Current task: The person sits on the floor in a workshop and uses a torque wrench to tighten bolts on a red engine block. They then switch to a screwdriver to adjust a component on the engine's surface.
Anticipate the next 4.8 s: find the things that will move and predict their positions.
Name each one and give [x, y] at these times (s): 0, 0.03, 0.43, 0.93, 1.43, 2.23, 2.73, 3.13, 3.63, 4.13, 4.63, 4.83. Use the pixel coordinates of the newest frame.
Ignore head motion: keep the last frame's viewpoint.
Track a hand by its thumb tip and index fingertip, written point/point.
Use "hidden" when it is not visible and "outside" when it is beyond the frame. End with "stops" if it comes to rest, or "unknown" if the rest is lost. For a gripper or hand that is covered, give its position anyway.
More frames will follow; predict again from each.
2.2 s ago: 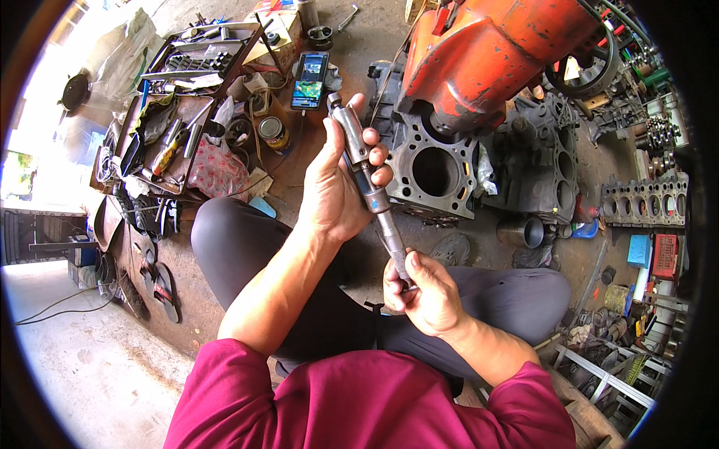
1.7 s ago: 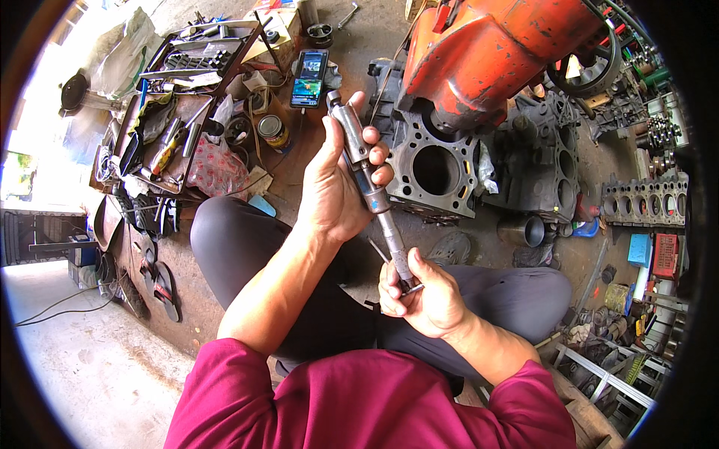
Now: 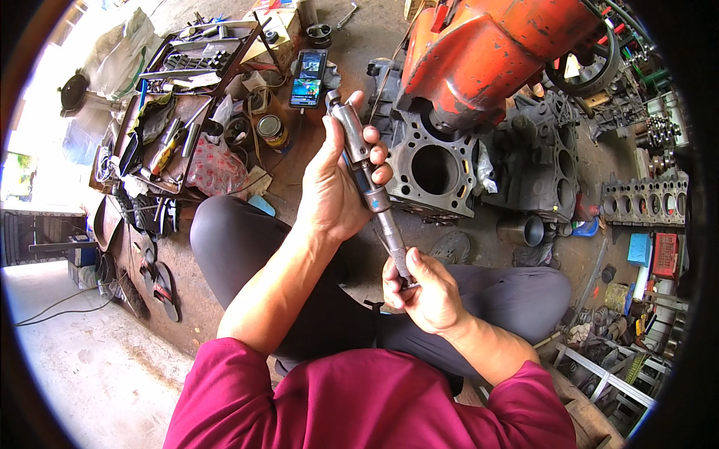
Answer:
cylindrical steel cutter holder: [349, 130] [349, 130] [348, 129] [347, 131] [351, 130] [349, 129] [348, 130] [348, 128] [348, 128] [325, 149] [358, 185] [353, 216]
micrometer setting gauge with knurled handle: [377, 200] [377, 200] [375, 199] [376, 199] [377, 200] [377, 200] [376, 201] [377, 201] [377, 202] [372, 168] [319, 17] [253, 15]
thin metal hex key: [384, 244] [384, 244] hidden hidden hidden [383, 250] [384, 243] [382, 242] [382, 241] [367, 114] [347, 1] outside
left hand: [315, 116]/[356, 95] [315, 117]/[356, 95] [312, 117]/[353, 94] [311, 117]/[352, 95] [321, 120]/[356, 96] [313, 116]/[356, 94] [314, 115]/[358, 95] [314, 114]/[361, 93] [312, 113]/[359, 91] [364, 140]/[374, 106] [402, 156]/[348, 35] [401, 167]/[369, 42]
right hand: [417, 248]/[390, 275] [417, 249]/[391, 275] [404, 262]/[393, 271] [400, 259]/[393, 269] [404, 257]/[395, 265] [418, 248]/[391, 276] [415, 251]/[389, 275] [414, 253]/[388, 277] [415, 253]/[389, 277] [386, 224]/[401, 221] [333, 33]/[358, 31] [272, 21]/[290, 15]

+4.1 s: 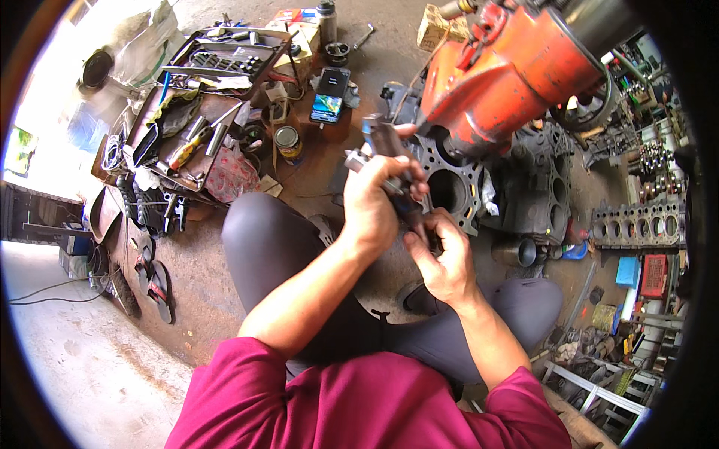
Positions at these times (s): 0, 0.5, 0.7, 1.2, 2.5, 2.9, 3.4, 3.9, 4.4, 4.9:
cylindrical steel cutter holder: [363, 164] [416, 196] [418, 219] [320, 180] [516, 259] [557, 232] [546, 225] [546, 235] [546, 243] [536, 237]
micrometer setting gauge with knurled handle: [401, 185] [362, 41] [292, 27] [213, 46] hidden hidden hidden hidden hidden hidden
thin metal hex key: [400, 137] [390, 31] [319, 12] hidden hidden hidden hidden hidden hidden hidden
small white paper piece: hidden hidden hidden hidden hidden [278, 184] [271, 193] [257, 202] [280, 186] [300, 206]
left hand: [402, 160]/[407, 131] [450, 176]/[419, 74] [453, 184]/[440, 86] [382, 136]/[369, 73] [447, 272]/[442, 199] [284, 217]/[274, 211] [278, 207]/[270, 200] [249, 221]/[247, 221] [284, 150]/[272, 137] [324, 145]/[304, 123]
right hand: [408, 236]/[421, 234] [375, 59]/[395, 60] [311, 36]/[327, 33] [216, 60]/[229, 54] [505, 264]/[514, 245] [556, 243]/[552, 226] [544, 233]/[540, 221] [543, 244]/[541, 228] [541, 252]/[541, 238] [532, 245]/[531, 233]

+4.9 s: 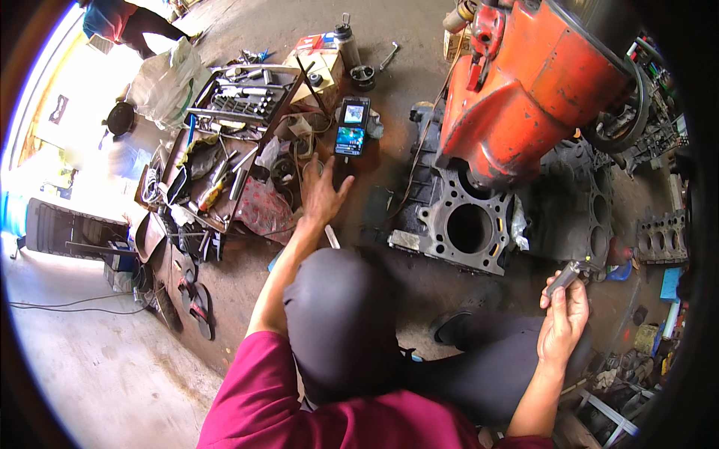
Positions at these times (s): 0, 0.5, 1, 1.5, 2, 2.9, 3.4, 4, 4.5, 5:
cylindrical steel cutter holder: [565, 277] [560, 273] [514, 220] [495, 196] stops
yellow-handled screwdriver: [218, 189] [218, 189] [218, 189] [218, 189] [218, 182] [404, 215] [403, 190] [408, 188] [417, 189] [419, 200]
left hand: [350, 179]/[329, 157] [356, 139]/[330, 116] [322, 265]/[318, 260] [204, 176]/[202, 165] [215, 195]/[208, 180] [374, 226]/[374, 206] [380, 207]/[374, 191] [386, 205]/[377, 189] [398, 205]/[390, 189] [408, 208]/[407, 216]
right hand: [559, 288]/[560, 272] [550, 282]/[554, 266] [511, 229]/[520, 221] [496, 205]/[504, 200] [491, 200]/[498, 197] [486, 202]/[498, 200] [481, 190]/[495, 187] stops

